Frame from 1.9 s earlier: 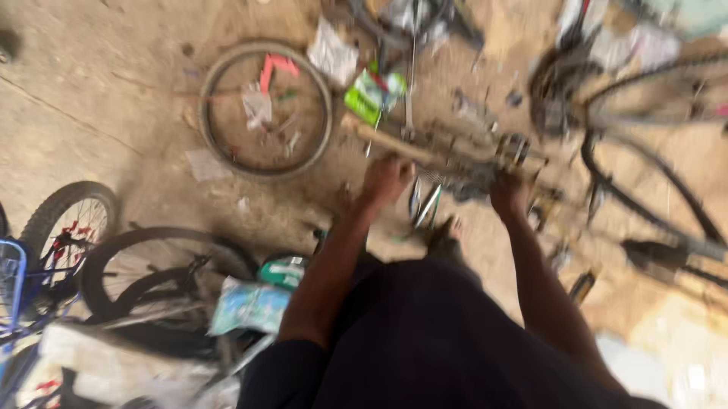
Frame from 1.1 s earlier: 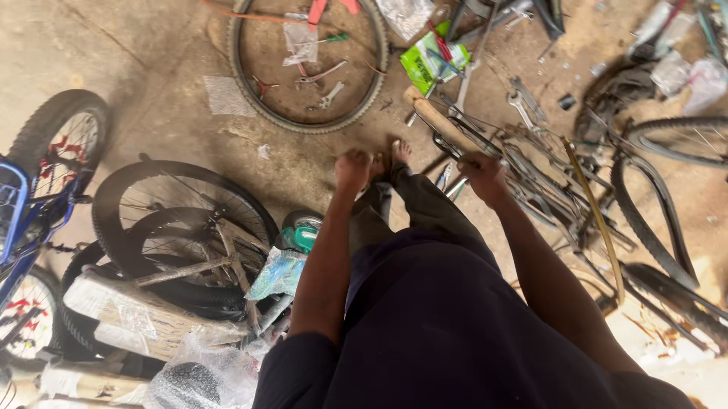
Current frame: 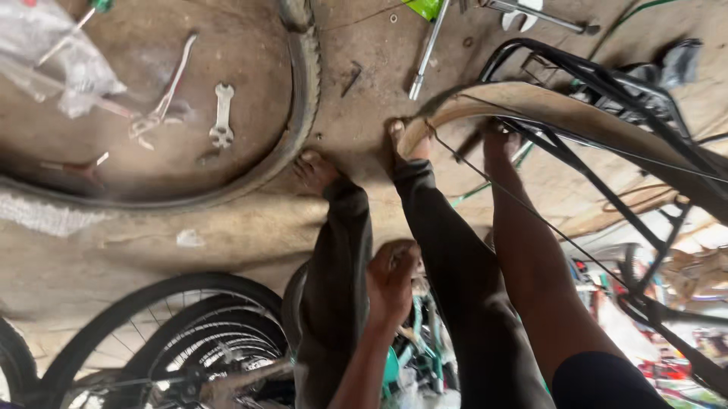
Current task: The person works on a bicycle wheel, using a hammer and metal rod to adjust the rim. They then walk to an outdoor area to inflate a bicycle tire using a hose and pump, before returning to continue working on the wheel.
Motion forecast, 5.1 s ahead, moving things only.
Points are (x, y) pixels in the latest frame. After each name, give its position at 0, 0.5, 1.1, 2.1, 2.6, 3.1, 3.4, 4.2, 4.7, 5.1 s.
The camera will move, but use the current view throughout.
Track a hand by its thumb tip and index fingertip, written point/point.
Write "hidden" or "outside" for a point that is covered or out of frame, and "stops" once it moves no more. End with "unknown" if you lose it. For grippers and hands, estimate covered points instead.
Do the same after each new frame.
claw hammer with steel handle: (517, 160) (517, 160) (473, 167) outside hidden hidden hidden hidden hidden hidden
small sledgehammer with wooden handle: (472, 142) (482, 155) (492, 167) outside hidden hidden hidden hidden hidden hidden
left hand: (413, 250)/(413, 245) (419, 251)/(420, 249) (417, 248)/(417, 248) outside unknown
right hand: (481, 128)/(491, 116) (513, 138)/(538, 128) (477, 146)/(479, 150) outside outside unknown

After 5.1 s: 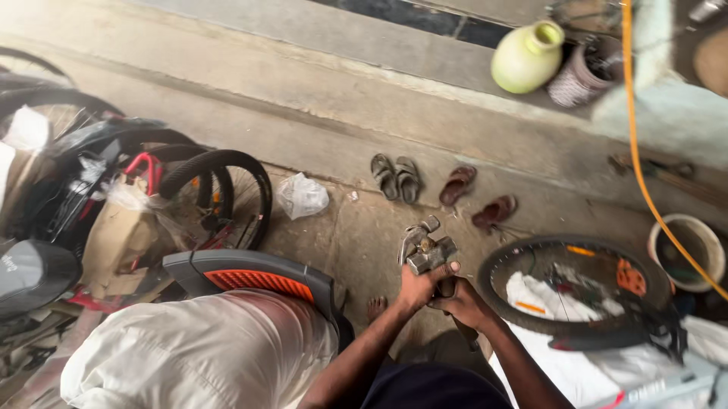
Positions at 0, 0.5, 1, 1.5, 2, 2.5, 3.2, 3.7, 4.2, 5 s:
claw hammer with steel handle: (430, 256) (406, 121) (336, 25) outside outside outside stops
small sledgehammer with wooden handle: (446, 284) (422, 134) (350, 27) outside outside outside stops
left hand: (454, 267)/(445, 254) (421, 124)/(411, 126) (344, 16)/(330, 16) outside outside outside outside outside outside outside
right hand: (433, 306)/(435, 301) (420, 167)/(407, 160) (364, 78)/(356, 63) outside outside outside outside outside outside outside

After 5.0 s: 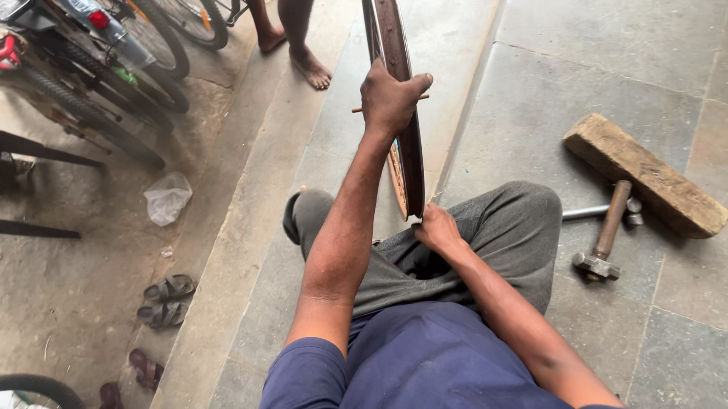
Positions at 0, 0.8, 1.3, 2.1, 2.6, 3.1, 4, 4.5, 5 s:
rusty bicycle wheel without tire: (395, 105) (400, 121) (393, 115) (371, 123) (355, 123) (382, 168) (361, 167) (364, 178) (367, 175)
left hand: (426, 77)/(402, 77) (410, 113)/(377, 78) (406, 128)/(371, 91) (264, 131)/(261, 120) (350, 90)/(333, 77) (392, 171)/(380, 156) (372, 157)/(347, 129) (372, 184)/(349, 149) (398, 170)/(336, 127)
right hand: (416, 223)/(414, 209) (395, 242)/(400, 236) (399, 224)/(402, 219) (432, 86)/(434, 54) (356, 154)/(375, 135) (361, 247)/(385, 225) (384, 268)/(386, 237) (379, 288)/(383, 262) (510, 172)/(505, 173)

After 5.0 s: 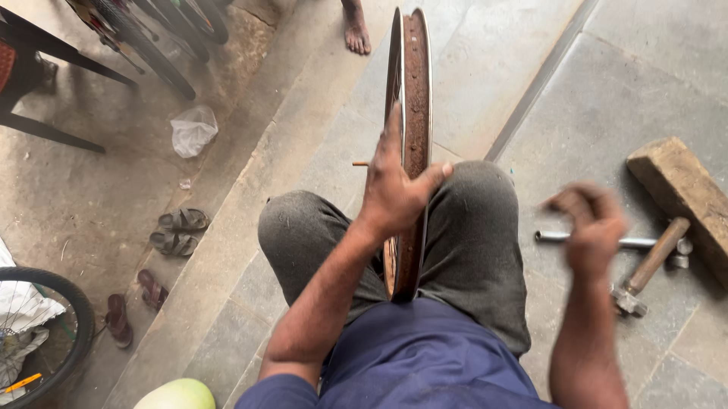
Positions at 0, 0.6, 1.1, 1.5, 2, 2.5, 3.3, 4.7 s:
claw hammer with steel handle: (620, 241) (620, 241) (620, 241) (620, 241) (617, 241) (629, 252) (508, 214) (488, 216)
small sledgehammer with wooden handle: (648, 268) (652, 250) (382, 295) (317, 205) (400, 91) (409, 95) (413, 121) (376, 135)
left hand: (450, 166)/(391, 104) (456, 177)/(419, 123) (374, 212)/(396, 164) (334, 159)/(361, 143) (393, 100)/(412, 104) (401, 92)/(418, 107) (412, 93)/(423, 111) (392, 108)/(407, 131)
right hand: (569, 192)/(563, 191) (628, 237)/(651, 236) (395, 274)/(367, 255) (385, 218)/(390, 187) (603, 227)/(632, 236) (621, 242)/(629, 240) (493, 241)/(522, 197) (475, 234)/(506, 190)

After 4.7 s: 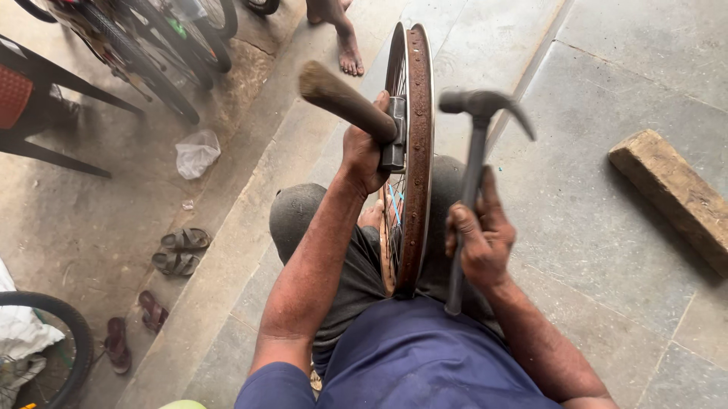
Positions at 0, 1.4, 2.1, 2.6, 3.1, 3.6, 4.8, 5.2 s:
claw hammer with steel handle: (471, 187) (458, 184) (456, 182) (443, 192) (450, 209) (456, 219) (536, 202) (572, 267)
small sledgehammer with wooden handle: (364, 117) (384, 86) (394, 91) (390, 91) (394, 124) (400, 131) (317, 97) (280, 119)
left hand: (379, 97)/(394, 118) (384, 81)/(398, 102) (390, 85)/(406, 102) (389, 92)/(403, 106) (384, 112)/(398, 124) (380, 111)/(401, 124) (325, 107)/(344, 101) (292, 131)/(311, 127)
right hand: (462, 210)/(488, 167) (459, 208)/(485, 165) (457, 208)/(478, 163) (451, 210)/(470, 168) (455, 231)/(471, 187) (462, 238)/(478, 197) (526, 206)/(551, 172) (567, 263)/(599, 244)

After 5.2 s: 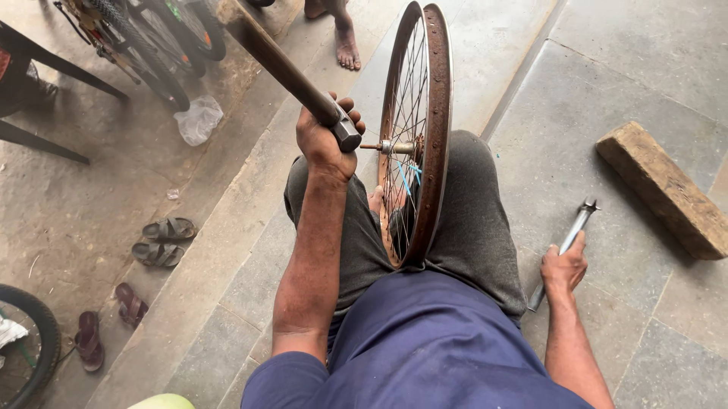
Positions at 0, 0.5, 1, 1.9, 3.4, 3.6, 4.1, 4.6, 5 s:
claw hammer with steel handle: (565, 248) (547, 202) (476, 197) (499, 180) (500, 136) (488, 142) (521, 126) (567, 255) (577, 268)
small sledgehammer with wooden handle: (301, 86) (393, 99) (399, 97) (396, 110) (416, 46) (410, 42) (370, 31) (649, 119) (617, 256)
left hand: (313, 99)/(330, 97) (389, 94)/(406, 95) (405, 88)/(416, 95) (403, 87)/(413, 106) (408, 51)/(420, 67) (400, 46)/(421, 60) (377, 36)/(397, 41) (606, 81)/(587, 72) (598, 231)/(574, 214)
right hand: (558, 248)/(588, 229) (536, 208)/(562, 180) (465, 217)/(484, 175) (490, 196)/(511, 157) (488, 158)/(509, 117) (479, 157)/(495, 116) (514, 134)/(527, 97) (561, 247)/(578, 241) (575, 288)/(574, 294)

